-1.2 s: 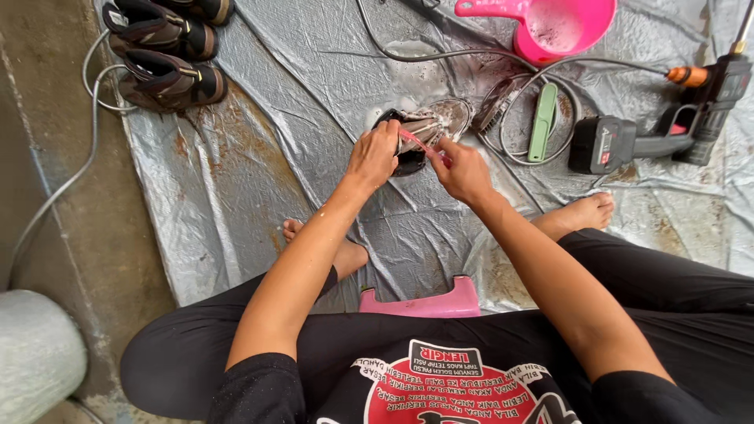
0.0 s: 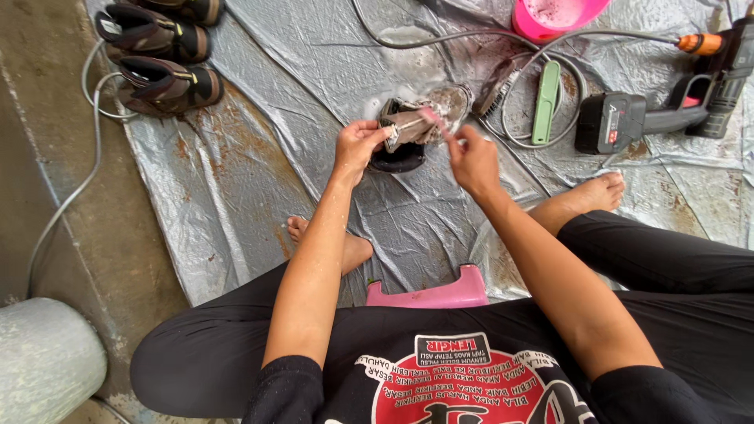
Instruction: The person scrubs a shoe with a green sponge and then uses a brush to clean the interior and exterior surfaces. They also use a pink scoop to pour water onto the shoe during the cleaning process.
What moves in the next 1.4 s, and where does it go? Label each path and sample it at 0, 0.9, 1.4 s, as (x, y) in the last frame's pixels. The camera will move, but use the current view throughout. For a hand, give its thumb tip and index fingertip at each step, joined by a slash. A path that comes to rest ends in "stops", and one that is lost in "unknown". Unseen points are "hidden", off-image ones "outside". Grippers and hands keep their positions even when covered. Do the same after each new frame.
pink toothbrush: (443, 130) (427, 124) (423, 130)
left hand: (392, 128)/(378, 124) (393, 148)/(385, 139) (391, 155)/(381, 153)
right hand: (443, 143)/(448, 146) (429, 133)/(437, 135) (422, 137)/(431, 135)

